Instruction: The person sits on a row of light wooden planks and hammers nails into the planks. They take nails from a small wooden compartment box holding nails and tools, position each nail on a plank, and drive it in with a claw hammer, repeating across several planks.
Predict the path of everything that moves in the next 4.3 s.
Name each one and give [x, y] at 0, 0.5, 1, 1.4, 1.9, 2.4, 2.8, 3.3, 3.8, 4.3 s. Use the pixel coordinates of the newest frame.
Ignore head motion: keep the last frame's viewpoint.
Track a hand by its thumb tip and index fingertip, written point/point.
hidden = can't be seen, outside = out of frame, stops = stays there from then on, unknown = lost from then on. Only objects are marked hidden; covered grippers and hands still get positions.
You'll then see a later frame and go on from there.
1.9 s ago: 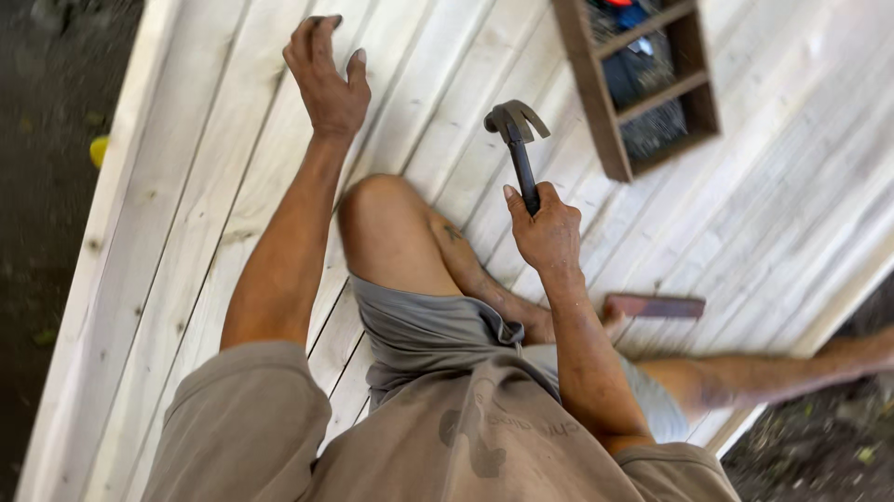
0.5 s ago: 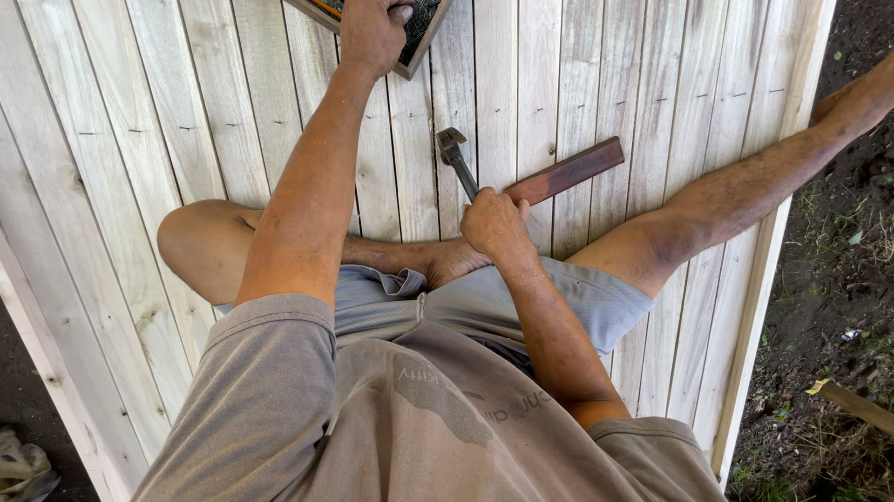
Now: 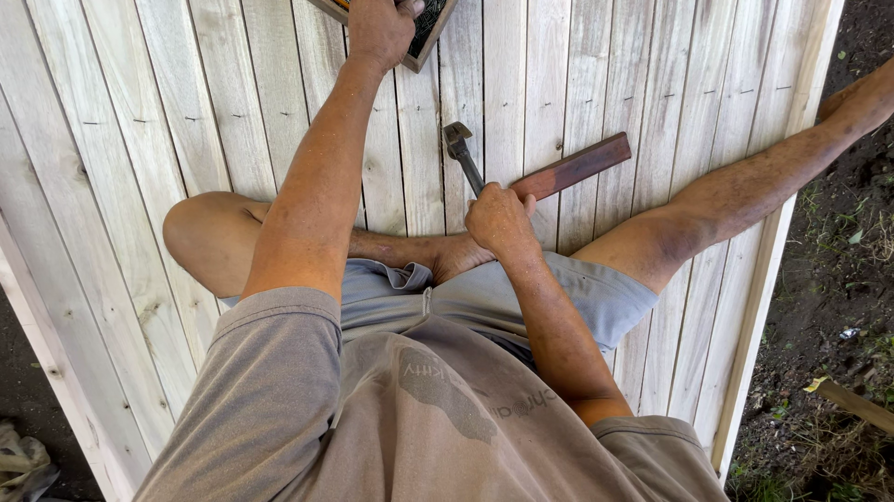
claw hammer with black handle: [471, 170] [473, 170] [334, 143] [194, 135] [102, 100] [66, 100] [58, 114] [82, 117] [274, 105] [521, 166]
right hand: [470, 204]/[490, 205] [469, 201]/[490, 202] [338, 181]/[378, 185] [203, 168]/[246, 164] [109, 130]/[152, 130] [77, 131]/[118, 126] [72, 137]/[107, 129] [101, 144]/[134, 138] [272, 138]/[318, 148] [497, 187]/[521, 204]

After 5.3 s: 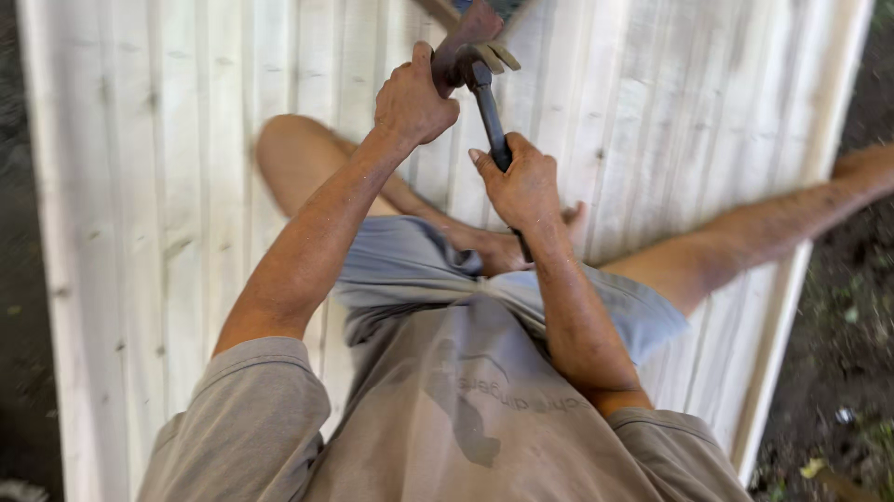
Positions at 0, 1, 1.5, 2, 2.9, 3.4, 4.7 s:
claw hammer with black handle: [492, 123] [225, 107] [220, 101] [218, 107] [240, 106] [232, 102] [85, 26]
reddish-brown wooden block: [458, 50] [145, 119] [143, 124] [150, 126] [150, 126] [152, 126] outside
left hand: [444, 101]/[427, 65] [210, 145]/[164, 146] [214, 149]/[166, 155] [223, 154]/[176, 160] [221, 154]/[174, 159] [220, 157]/[172, 162] [62, 70]/[42, 43]
right hand: [473, 154]/[501, 169] [243, 124]/[264, 114] [240, 92]/[255, 90] [236, 109]/[257, 107] [258, 99]/[272, 98] [258, 97]/[271, 99] [86, 72]/[129, 73]

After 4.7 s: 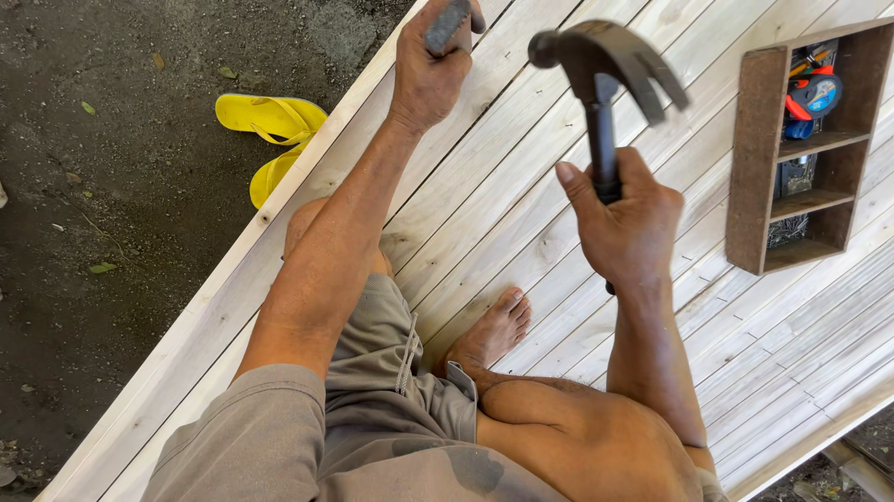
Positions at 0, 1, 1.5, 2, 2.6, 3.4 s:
claw hammer with black handle: [601, 137] [532, 134] [516, 57] [505, 66] [517, 55] [512, 161]
reddish-brown wooden block: [448, 28] [474, 103] [471, 86] [471, 90] [472, 94] [431, 64]
left hand: [457, 55]/[476, 35] [496, 83]/[498, 67] [488, 75]/[488, 61] [489, 78]/[487, 65] [492, 80]/[490, 67] [447, 84]/[461, 59]
right hand: [565, 169]/[593, 193] [506, 166]/[543, 177] [500, 71]/[523, 87] [492, 82]/[514, 87] [502, 82]/[528, 95] [492, 181]/[514, 181]

